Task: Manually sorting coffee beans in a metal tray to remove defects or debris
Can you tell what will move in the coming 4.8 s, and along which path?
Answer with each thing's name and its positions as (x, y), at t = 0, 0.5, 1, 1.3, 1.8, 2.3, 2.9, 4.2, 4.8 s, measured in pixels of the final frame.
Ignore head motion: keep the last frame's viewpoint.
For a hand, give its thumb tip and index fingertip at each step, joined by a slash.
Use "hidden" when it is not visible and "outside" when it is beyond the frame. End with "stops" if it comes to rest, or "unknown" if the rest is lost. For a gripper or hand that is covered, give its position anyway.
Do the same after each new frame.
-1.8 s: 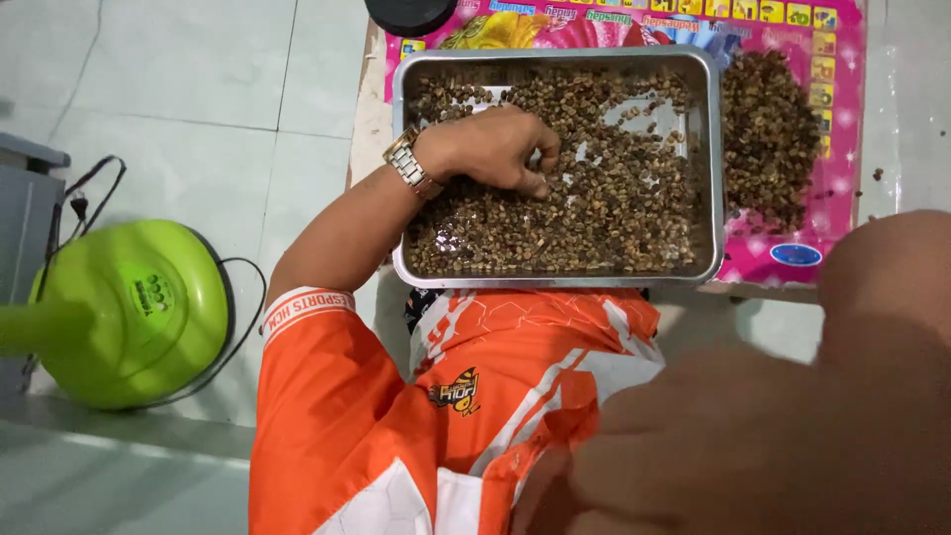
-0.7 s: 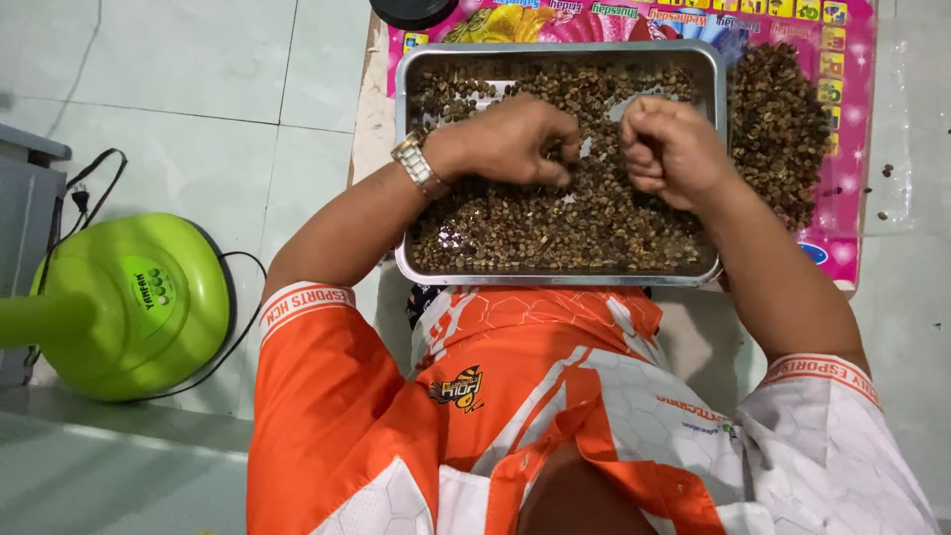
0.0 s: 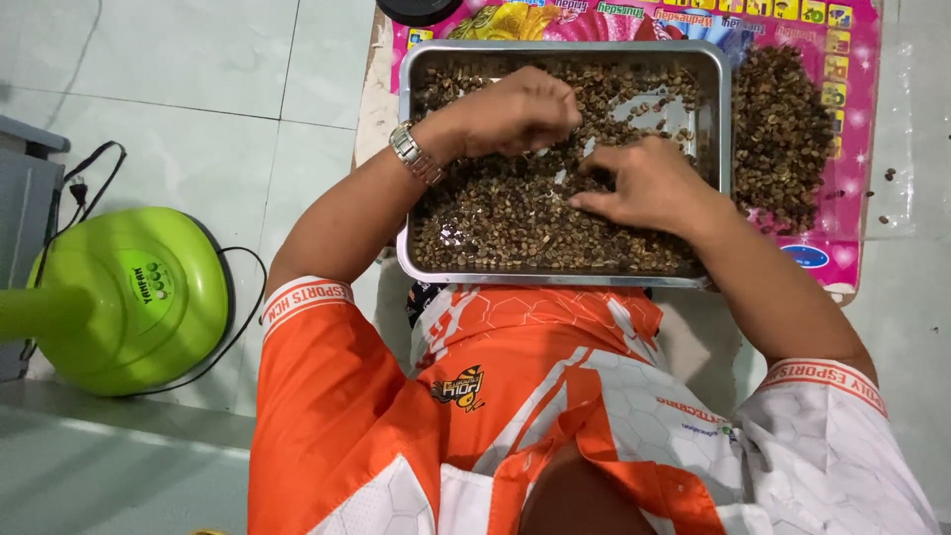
small handful of coffee beans: hidden hidden hidden hidden hidden hidden hidden (549, 161) (546, 121)
left hand: (569, 122)/(548, 135) (542, 184)/(538, 178) (554, 156)/(540, 157) (569, 151)/(549, 152) (715, 63)/(687, 87) (919, 75)/(889, 68) (551, 156)/(564, 135) (524, 187)/(537, 174) (547, 152)/(550, 159)
right hand: (583, 198)/(588, 177) (600, 155)/(607, 159) (670, 95)/(683, 136) (782, 79)/(786, 102) (624, 177)/(633, 157) (601, 183)/(603, 152) (601, 167)/(607, 135) (582, 186)/(582, 169) (589, 174)/(597, 168)

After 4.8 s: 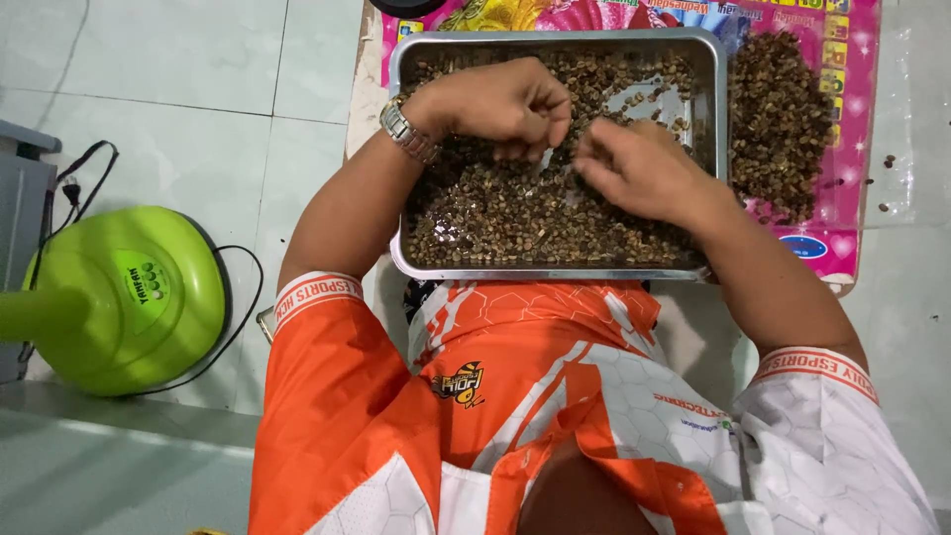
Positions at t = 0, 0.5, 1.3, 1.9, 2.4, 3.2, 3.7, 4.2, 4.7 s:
small handful of coffee beans: (597, 152) (602, 150) (619, 143) (597, 156) (598, 156) (599, 156) (604, 155) stops
small handful of coffee beans: (542, 114) hidden hidden (545, 107) (544, 130) (544, 161) (545, 111) (542, 158) hidden
left hand: (544, 145)/(547, 152) (525, 170)/(531, 174) (528, 168)/(530, 167) (548, 138)/(550, 147) (527, 173)/(517, 180) (525, 196)/(541, 181) (548, 138)/(542, 144) (528, 192)/(536, 174) (527, 193)/(533, 185)
right hand: (587, 167)/(595, 161) (591, 160)/(596, 148) (604, 154)/(601, 157) (581, 178)/(578, 162) (584, 190)/(589, 187) (582, 176)/(586, 173) (582, 196)/(581, 190) (588, 159)/(607, 168) (571, 219)/(569, 187)

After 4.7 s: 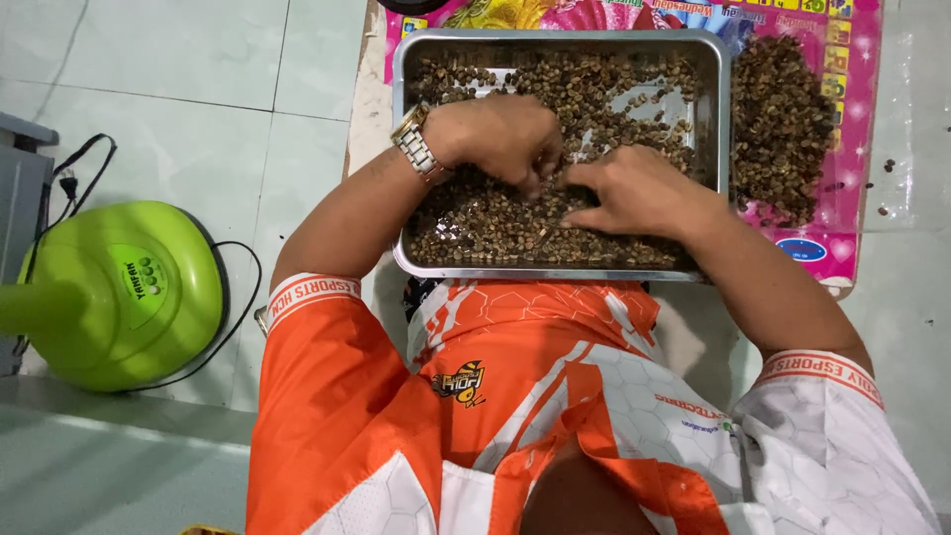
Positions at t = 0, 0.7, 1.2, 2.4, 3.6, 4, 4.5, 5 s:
small handful of coffee beans: (609, 157) (605, 161) (617, 161) (628, 160) hidden (628, 149) hidden hidden
left hand: (528, 192)/(534, 184) (525, 193)/(525, 187) (539, 125)/(550, 129) (542, 175)/(549, 165) (545, 154)/(542, 152) (556, 120)/(560, 123) (542, 139)/(542, 143) (568, 106)/(554, 110)
right hand: (571, 219)/(570, 187) (595, 175)/(597, 182) (613, 169)/(607, 169) (617, 149)/(619, 154) (564, 192)/(571, 186) (612, 132)/(609, 143) (585, 174)/(589, 157) (589, 159)/(592, 157)

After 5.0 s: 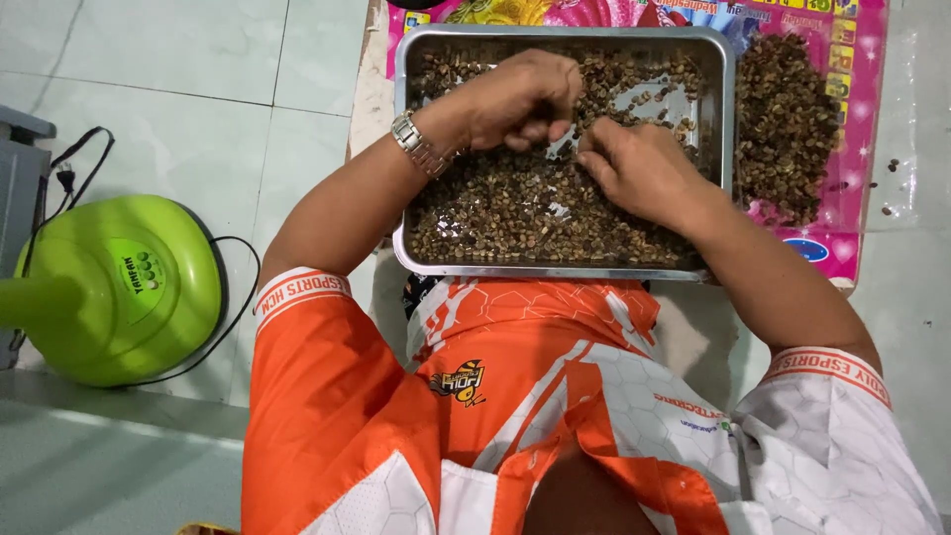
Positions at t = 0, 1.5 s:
left hand: (571, 104)/(556, 108) (567, 161)/(540, 153)
right hand: (591, 158)/(594, 156) (585, 184)/(584, 173)

